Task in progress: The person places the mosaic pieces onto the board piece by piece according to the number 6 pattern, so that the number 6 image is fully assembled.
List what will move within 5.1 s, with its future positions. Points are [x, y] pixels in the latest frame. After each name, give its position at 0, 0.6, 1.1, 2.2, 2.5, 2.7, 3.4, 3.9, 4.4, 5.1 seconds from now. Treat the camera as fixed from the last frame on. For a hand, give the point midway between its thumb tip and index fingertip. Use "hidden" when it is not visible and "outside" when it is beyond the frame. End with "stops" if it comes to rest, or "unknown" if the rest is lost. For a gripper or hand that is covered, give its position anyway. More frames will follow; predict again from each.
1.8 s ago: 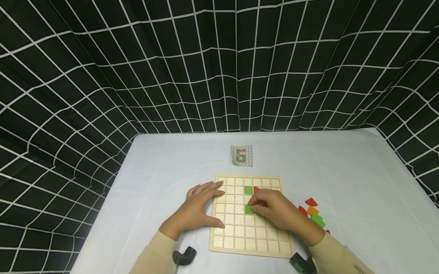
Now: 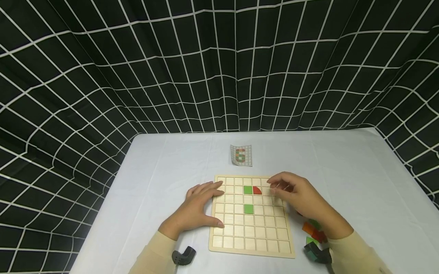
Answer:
red quarter-circle mosaic tile: [311, 202] [311, 202] [311, 202] [311, 202] [310, 202] [310, 201] [310, 199] [311, 197] [314, 191] [317, 189]
right hand: [274, 187] [288, 178] [303, 171] [313, 190] [313, 194] [313, 196] [314, 201] [313, 200] [314, 194] [315, 191]

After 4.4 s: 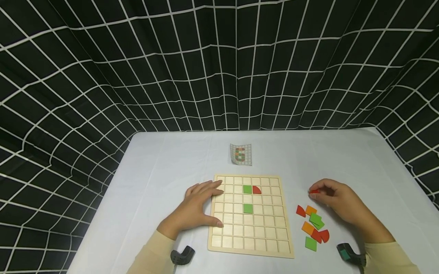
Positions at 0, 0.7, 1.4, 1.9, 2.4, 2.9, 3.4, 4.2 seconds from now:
red quarter-circle mosaic tile: [314, 191] [318, 189] [315, 186] [307, 189] [300, 192] [292, 197] [284, 203] [271, 208]
right hand: [314, 194] [315, 191] [316, 188] [310, 190] [305, 192] [298, 197] [288, 202] [275, 208]

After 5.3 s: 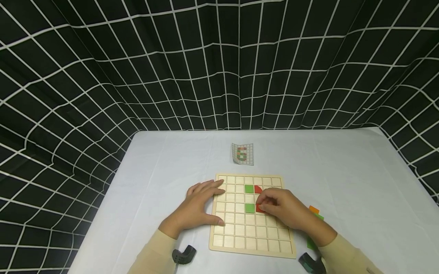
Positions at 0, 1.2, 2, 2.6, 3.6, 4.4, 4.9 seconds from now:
right hand: [264, 206] [259, 211] [261, 209] [261, 204] [289, 182] [301, 183] [310, 188]

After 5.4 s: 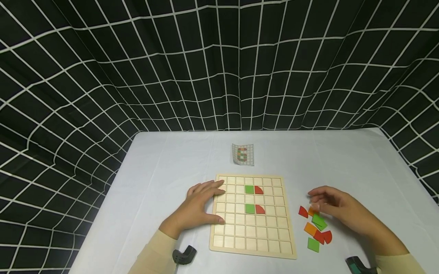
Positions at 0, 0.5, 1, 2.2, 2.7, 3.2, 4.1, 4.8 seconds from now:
green square mosaic tile: [318, 219] [317, 220] [318, 213] [318, 205] [315, 204] [310, 205] [292, 208] [275, 212]
right hand: [314, 199] [314, 213] [318, 213] [319, 205] [319, 201] [314, 203] [297, 206] [279, 211]

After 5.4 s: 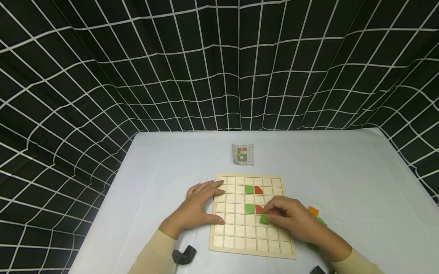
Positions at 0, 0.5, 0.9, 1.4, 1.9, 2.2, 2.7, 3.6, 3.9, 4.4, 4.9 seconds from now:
right hand: [268, 217] [265, 219] [265, 219] [265, 220] [265, 217] [265, 216] [266, 217] [270, 212] [275, 207] [288, 201] [303, 195]

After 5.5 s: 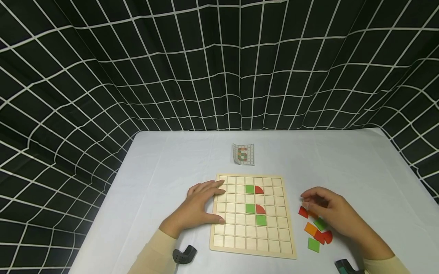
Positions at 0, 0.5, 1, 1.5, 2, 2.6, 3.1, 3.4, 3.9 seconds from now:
red quarter-circle mosaic tile: [303, 212] [303, 211] [303, 210] [304, 205] [303, 206] [294, 209] [288, 214] [282, 218] [277, 218]
right hand: [307, 200] [305, 210] [305, 211] [305, 204] [307, 204] [299, 207] [293, 212] [291, 216] [283, 218]

